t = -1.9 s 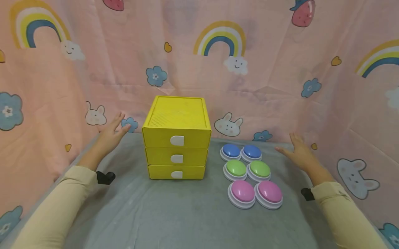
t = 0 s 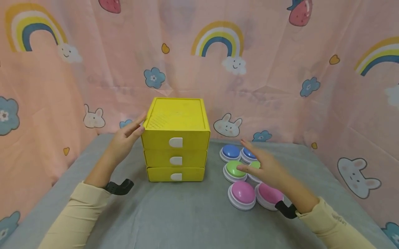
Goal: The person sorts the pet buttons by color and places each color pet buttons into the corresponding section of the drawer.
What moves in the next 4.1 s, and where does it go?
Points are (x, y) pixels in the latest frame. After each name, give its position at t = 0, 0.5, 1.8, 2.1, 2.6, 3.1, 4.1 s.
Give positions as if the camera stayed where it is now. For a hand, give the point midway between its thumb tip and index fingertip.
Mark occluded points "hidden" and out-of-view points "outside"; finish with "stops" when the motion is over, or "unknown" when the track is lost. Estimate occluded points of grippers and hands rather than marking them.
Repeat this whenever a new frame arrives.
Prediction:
right hand: (243, 152) (227, 159) (187, 149) (185, 145) (184, 143) (183, 141) (182, 150)

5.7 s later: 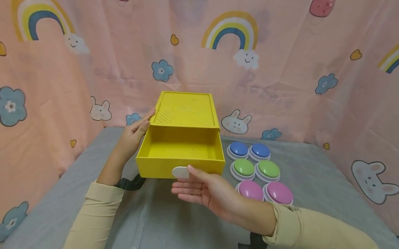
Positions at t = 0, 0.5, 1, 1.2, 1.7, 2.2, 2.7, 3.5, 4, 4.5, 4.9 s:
yellow plastic drawer with white handle: (181, 163) (180, 171) (180, 177) (180, 180) (180, 187) stops
right hand: (188, 170) (187, 179) (186, 186) (188, 187) (189, 193) (188, 196) (189, 201) (254, 155) (249, 128) (245, 134) (245, 136)

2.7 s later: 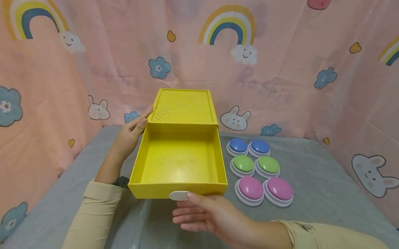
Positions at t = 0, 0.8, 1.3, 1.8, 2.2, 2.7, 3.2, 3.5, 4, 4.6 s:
blue pet button with white base: (238, 147) (238, 147) (238, 147) (238, 147) (238, 147) (238, 147) (236, 146) (235, 146) (240, 139) (240, 128)
right hand: (188, 199) (253, 151) (248, 124) (245, 130) (244, 133) (243, 138) (241, 142) (241, 144) (245, 135) (247, 126)

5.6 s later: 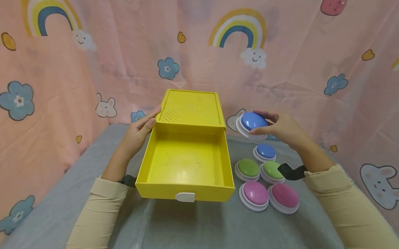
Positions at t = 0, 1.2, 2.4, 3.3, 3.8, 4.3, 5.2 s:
blue pet button with white base: (252, 124) (228, 128) (184, 155) (172, 164) (169, 166) stops
right hand: (257, 120) (232, 123) (186, 151) (175, 160) (172, 162) (172, 164) (197, 147)

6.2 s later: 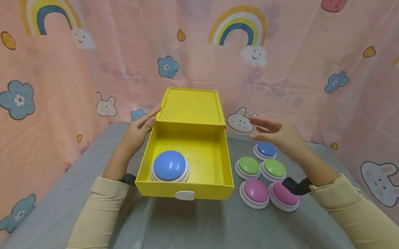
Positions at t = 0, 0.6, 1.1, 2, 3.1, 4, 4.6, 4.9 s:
blue pet button with white base: (266, 151) (266, 151) (266, 151) (266, 151) (264, 150) (262, 146) (259, 141) (256, 139)
right hand: (255, 127) (270, 127) (273, 129) (275, 135) (270, 146) (269, 143) (267, 137) (263, 134)

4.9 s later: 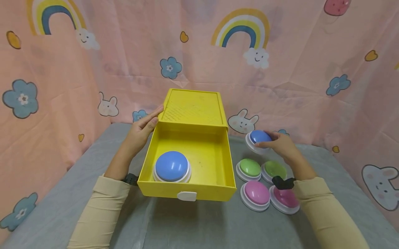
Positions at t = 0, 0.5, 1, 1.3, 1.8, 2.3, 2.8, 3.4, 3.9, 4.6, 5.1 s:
blue pet button with white base: (259, 140) (253, 139) (252, 139) (251, 138) (250, 136) (248, 134) (239, 133) (224, 135) (217, 136) (208, 141) (206, 144)
right hand: (264, 136) (258, 134) (257, 134) (256, 133) (256, 130) (254, 128) (246, 127) (231, 129) (223, 131) (214, 137) (209, 141)

